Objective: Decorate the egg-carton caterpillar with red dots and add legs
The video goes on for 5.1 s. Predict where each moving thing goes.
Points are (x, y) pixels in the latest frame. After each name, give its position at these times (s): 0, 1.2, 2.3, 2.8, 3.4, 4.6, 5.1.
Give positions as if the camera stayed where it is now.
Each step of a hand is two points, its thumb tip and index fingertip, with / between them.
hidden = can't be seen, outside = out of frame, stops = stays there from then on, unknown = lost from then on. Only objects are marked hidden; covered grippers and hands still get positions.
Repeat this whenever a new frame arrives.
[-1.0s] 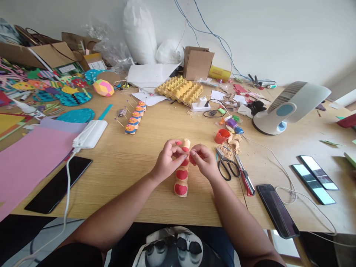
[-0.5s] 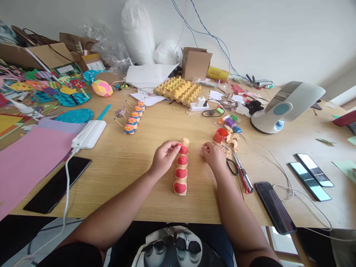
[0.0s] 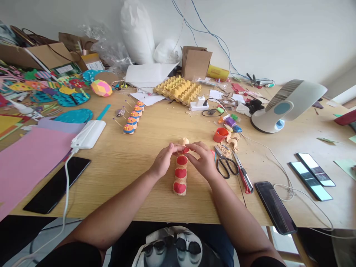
plastic packet of red clay: (213, 154) hidden hidden hidden (193, 158) (192, 155) (189, 151)
left hand: (171, 143)/(187, 149) (184, 151)/(185, 152) (180, 148)/(183, 147) (184, 152)/(187, 151) (191, 160)/(189, 165) (187, 159)/(186, 162) (185, 155)/(184, 157)
right hand: (186, 153)/(184, 146) (198, 141)/(194, 147) (203, 144)/(203, 145) (203, 141)/(203, 144) (196, 144)/(195, 149) (195, 151)/(194, 154) (185, 154)/(191, 154)

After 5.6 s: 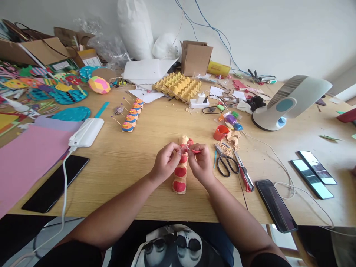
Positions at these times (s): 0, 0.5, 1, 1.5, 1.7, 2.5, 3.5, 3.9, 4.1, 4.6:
plastic packet of red clay: (191, 148) (187, 147) (189, 149) (189, 150) (189, 150) (194, 147) (209, 149) stops
small piece of red clay: hidden hidden hidden hidden hidden (176, 138) (185, 144) (187, 146) (188, 146) (186, 151)
left hand: (181, 151)/(180, 154) (179, 147)/(176, 148) (184, 150)/(185, 145) (183, 152)/(185, 150) (181, 149)/(182, 148) (186, 153)/(178, 139) (179, 146)/(183, 142) (180, 153)/(190, 141) (183, 154)/(192, 145) (185, 154)/(188, 150)
right hand: (189, 151)/(192, 153) (187, 153)/(193, 148) (187, 153)/(195, 148) (186, 154)/(192, 147) (186, 153)/(192, 147) (187, 150)/(195, 147) (191, 145)/(187, 146) (189, 145)/(184, 149) (190, 144)/(190, 149) (188, 150)/(190, 156)

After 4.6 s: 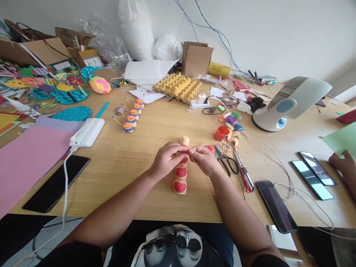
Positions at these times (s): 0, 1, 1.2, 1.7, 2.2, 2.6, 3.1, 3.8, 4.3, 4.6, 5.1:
left hand: (186, 154)/(189, 150) (184, 152)/(188, 151) (186, 153)/(188, 145) (184, 152)/(186, 150) (185, 153)/(187, 149) (184, 152)/(187, 151) (184, 151)/(187, 148) (183, 150)/(185, 151) (181, 148)/(180, 153) (177, 143)/(181, 141) (176, 141)/(176, 136)
right hand: (189, 151)/(191, 156) (186, 151)/(187, 155) (186, 151)/(187, 153) (188, 148)/(187, 155) (188, 149)/(187, 155) (187, 149)/(187, 155) (188, 148)/(187, 154) (188, 148)/(189, 155) (187, 149)/(189, 153) (190, 145)/(190, 149) (190, 143)/(192, 145)

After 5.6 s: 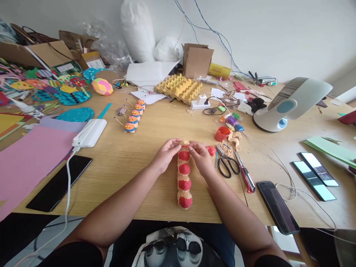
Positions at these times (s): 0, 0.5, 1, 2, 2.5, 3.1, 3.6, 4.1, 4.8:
egg-carton caterpillar with red dots: (184, 174) (184, 176) (184, 176) (183, 179) (182, 182) stops

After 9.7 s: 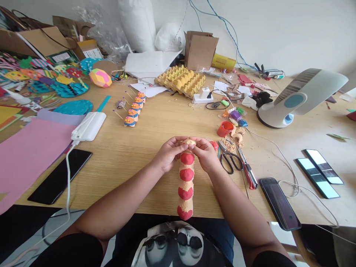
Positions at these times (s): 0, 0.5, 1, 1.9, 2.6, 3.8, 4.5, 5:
left hand: (188, 145)/(186, 139) (187, 143)/(184, 140) (185, 141)/(184, 142) (184, 140)/(184, 140) (183, 139)/(183, 139) (183, 139)/(184, 137) (185, 141)/(186, 137) (186, 142)/(186, 139)
right hand: (189, 146)/(190, 140) (189, 145)/(190, 140) (190, 143)/(191, 141) (191, 143)/(194, 141) (194, 140)/(193, 137) (189, 144)/(192, 138) (189, 146)/(195, 139) (188, 151)/(191, 139)

